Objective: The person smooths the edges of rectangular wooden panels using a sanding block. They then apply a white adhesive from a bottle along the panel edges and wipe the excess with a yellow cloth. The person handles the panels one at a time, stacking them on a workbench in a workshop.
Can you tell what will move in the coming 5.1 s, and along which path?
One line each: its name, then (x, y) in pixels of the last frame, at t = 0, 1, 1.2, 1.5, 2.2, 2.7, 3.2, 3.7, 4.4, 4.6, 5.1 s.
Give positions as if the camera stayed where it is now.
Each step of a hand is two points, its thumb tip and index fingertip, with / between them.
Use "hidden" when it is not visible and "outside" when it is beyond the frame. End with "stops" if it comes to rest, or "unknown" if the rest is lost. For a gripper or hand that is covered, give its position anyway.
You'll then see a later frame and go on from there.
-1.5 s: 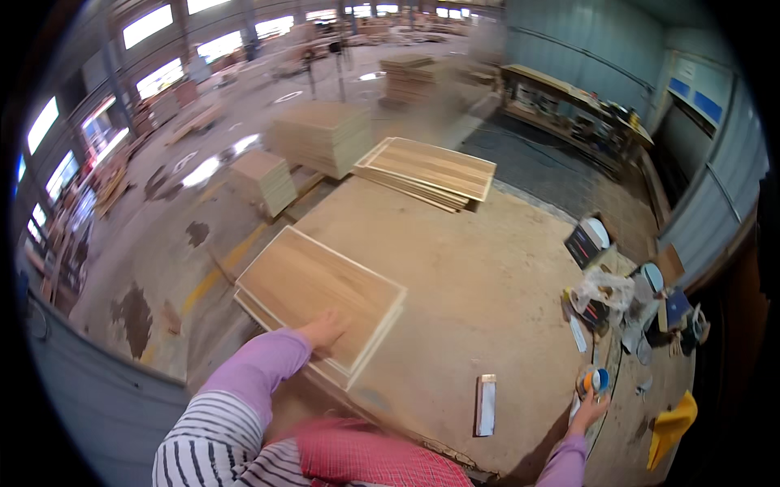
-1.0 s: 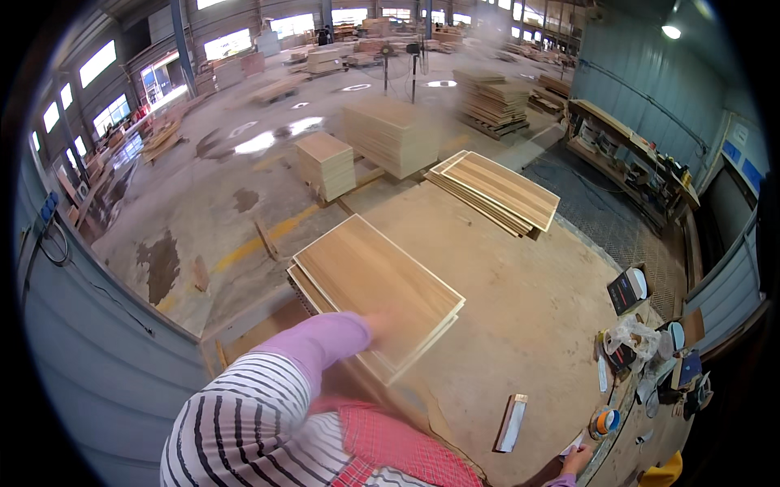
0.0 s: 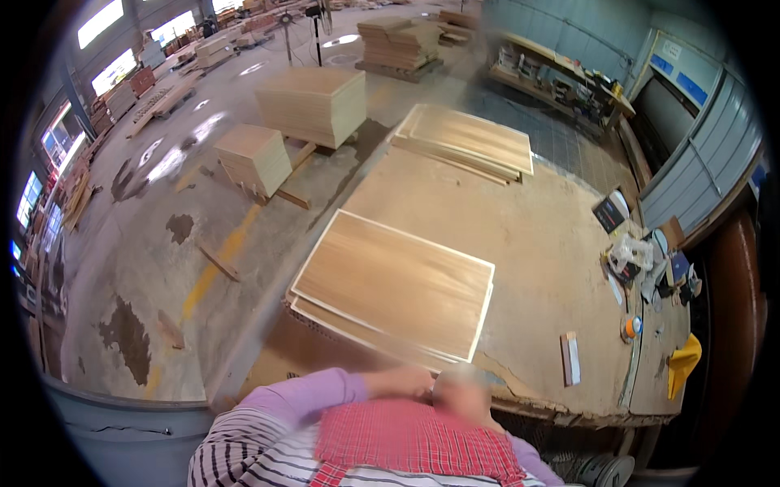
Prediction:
pointed metal scraper blade: (470, 376) (455, 381) (454, 380) (455, 379) (440, 376) (448, 378) (455, 380) (428, 390) (404, 367) stops
left hand: (436, 396)/(430, 394) (446, 310)/(441, 285) (444, 310)/(440, 286) unknown
right hand: (449, 402)/(440, 390) (468, 394)/(462, 382) (468, 393)/(461, 381) (468, 393)/(462, 381) (454, 389)/(449, 378) (461, 389)/(456, 380) (468, 392)/(465, 383) (444, 390)/(443, 392) (422, 374)/(417, 379) (423, 372)/(417, 378) (429, 374)/(425, 378)

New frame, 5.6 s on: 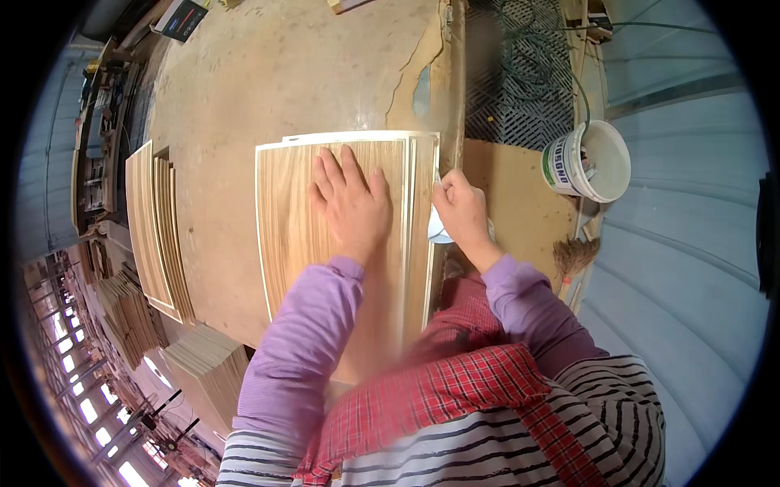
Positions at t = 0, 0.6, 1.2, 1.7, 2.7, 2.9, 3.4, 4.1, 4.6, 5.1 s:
pointed metal scraper blade: (438, 220) (444, 193) (326, 27) hidden hidden hidden hidden hidden hidden hidden
wooden sanding block with pale sandpaper: (349, 4) (349, 4) (349, 4) (410, 31) (454, 149) (452, 152) (439, 342) (428, 386) (441, 265) (441, 214)
right hand: (438, 180)/(448, 185) (442, 160)/(448, 163) (345, 16)/(351, 15) (410, 37)/(419, 39) (452, 129)/(464, 118) (447, 131)/(469, 121) (437, 332)/(462, 308) (425, 378)/(451, 360) (434, 256)/(467, 227) (433, 204)/(460, 174)

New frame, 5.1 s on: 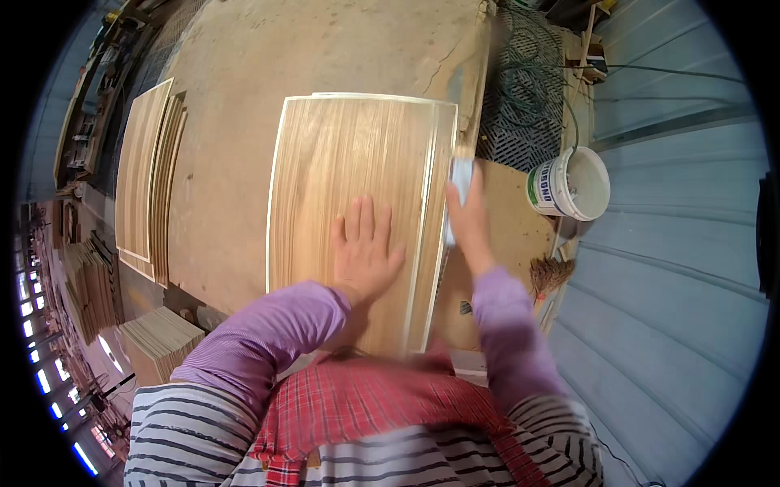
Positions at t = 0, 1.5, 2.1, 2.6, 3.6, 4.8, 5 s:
small stack of white-edged wooden panels: (355, 219) (355, 219) (364, 196) (383, 191) (354, 233) (339, 250) (341, 248)
wooden sanding block with pale sandpaper: (459, 192) (428, 369) (430, 362) (434, 360) (474, 256) (459, 254) (462, 179)
right hand: (449, 187)/(474, 166) (424, 366)/(447, 346) (437, 348)/(431, 338) (439, 351)/(428, 335) (477, 238)/(473, 227) (450, 247)/(473, 226) (454, 174)/(472, 164)

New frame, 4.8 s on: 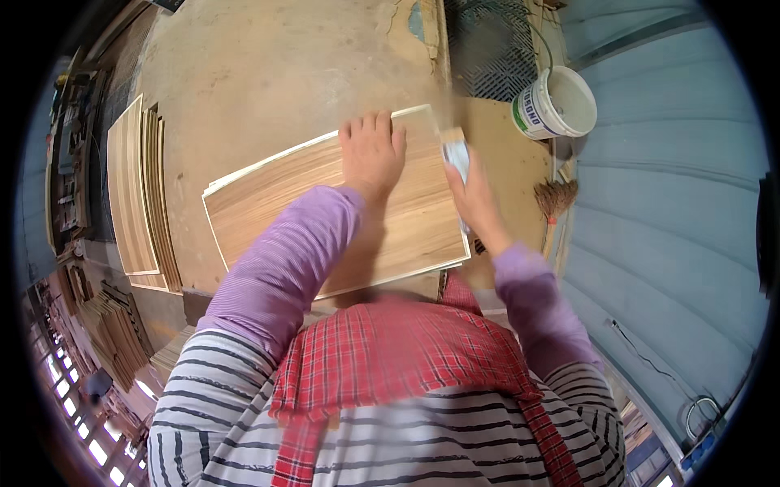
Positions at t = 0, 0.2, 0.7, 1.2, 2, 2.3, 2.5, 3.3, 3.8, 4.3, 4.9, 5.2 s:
small stack of white-edged wooden panels: (341, 205) (345, 203) (341, 210) (329, 210) (340, 194) (348, 223) (352, 222) (317, 210) (306, 222) (301, 323) (296, 423) (291, 435)
wooden sanding block with pale sandpaper: (458, 170) (443, 99) (496, 315) (457, 272) (483, 116) (337, 47) (337, 47) (337, 47) (337, 47) hidden hidden hidden
left hand: (401, 128)/(389, 112) (405, 124)/(394, 109) (366, 122)/(351, 100) (238, 265)/(238, 255) (253, 271)/(249, 265) (310, 318)/(303, 306) (301, 292)/(314, 281) (248, 255)/(257, 240) (274, 300)/(272, 288) (296, 391)/(302, 362) (340, 455)/(336, 444) (326, 475)/(324, 462)
right hand: (449, 169)/(466, 145) (434, 99)/(450, 87) (490, 315)/(501, 298) (461, 245)/(467, 226) (474, 92)/(474, 96) (409, 94)/(415, 69) (440, 129)/(440, 120) (431, 128)/(438, 112) (453, 130)/(454, 120) (329, 169)/(353, 126) (244, 394)/(249, 377) (278, 421)/(288, 413)

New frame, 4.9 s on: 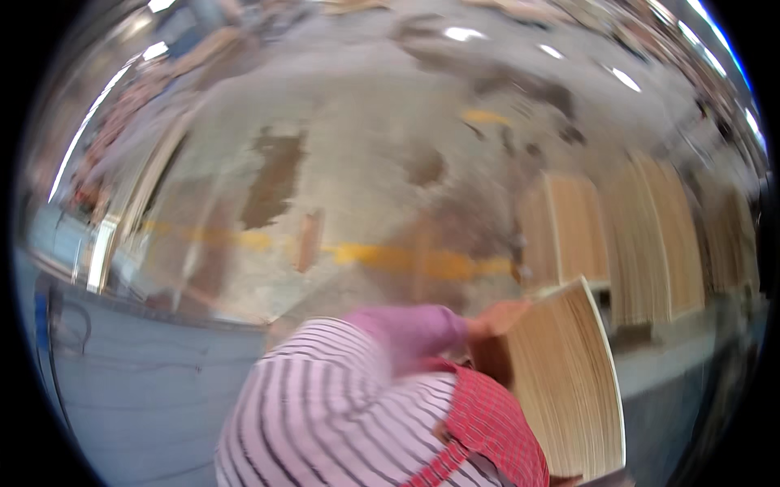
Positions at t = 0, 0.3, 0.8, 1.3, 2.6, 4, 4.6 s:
small stack of white-edged wooden panels: (561, 384) (587, 309) (620, 265) (608, 272) (584, 249) (578, 241) (575, 245)
left hand: (524, 307)/(527, 305) (561, 237)/(556, 245) (599, 194)/(592, 204) (613, 229)/(607, 235) (565, 198)/(557, 202) (543, 224)/(539, 241) (557, 212)/(549, 204)
right hand: (587, 452)/(579, 441) (593, 333)/(576, 329) (604, 279)/(587, 277) (599, 335)/(588, 325) (571, 313)/(562, 328) (592, 244)/(590, 246) (574, 306)/(579, 321)

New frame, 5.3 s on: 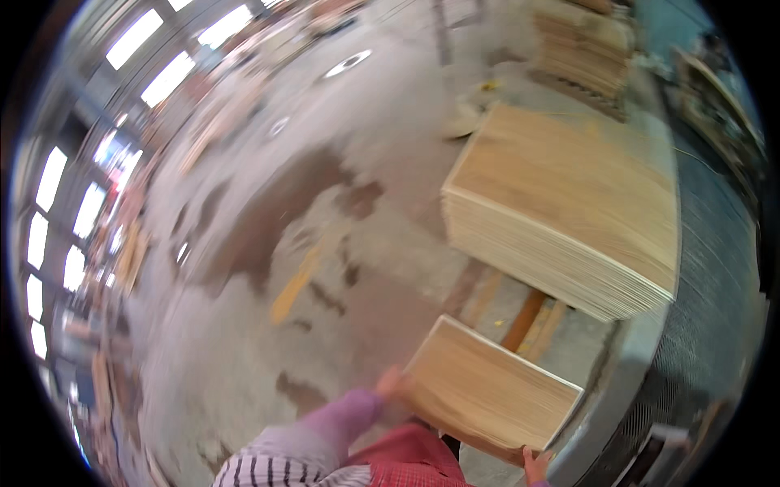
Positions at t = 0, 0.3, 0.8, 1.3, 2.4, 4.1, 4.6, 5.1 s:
left hand: (414, 381)/(404, 375) (380, 385)/(373, 359) (395, 396)/(397, 388) (509, 457)/(508, 449) unknown
right hand: (525, 450)/(547, 446) outside outside outside unknown

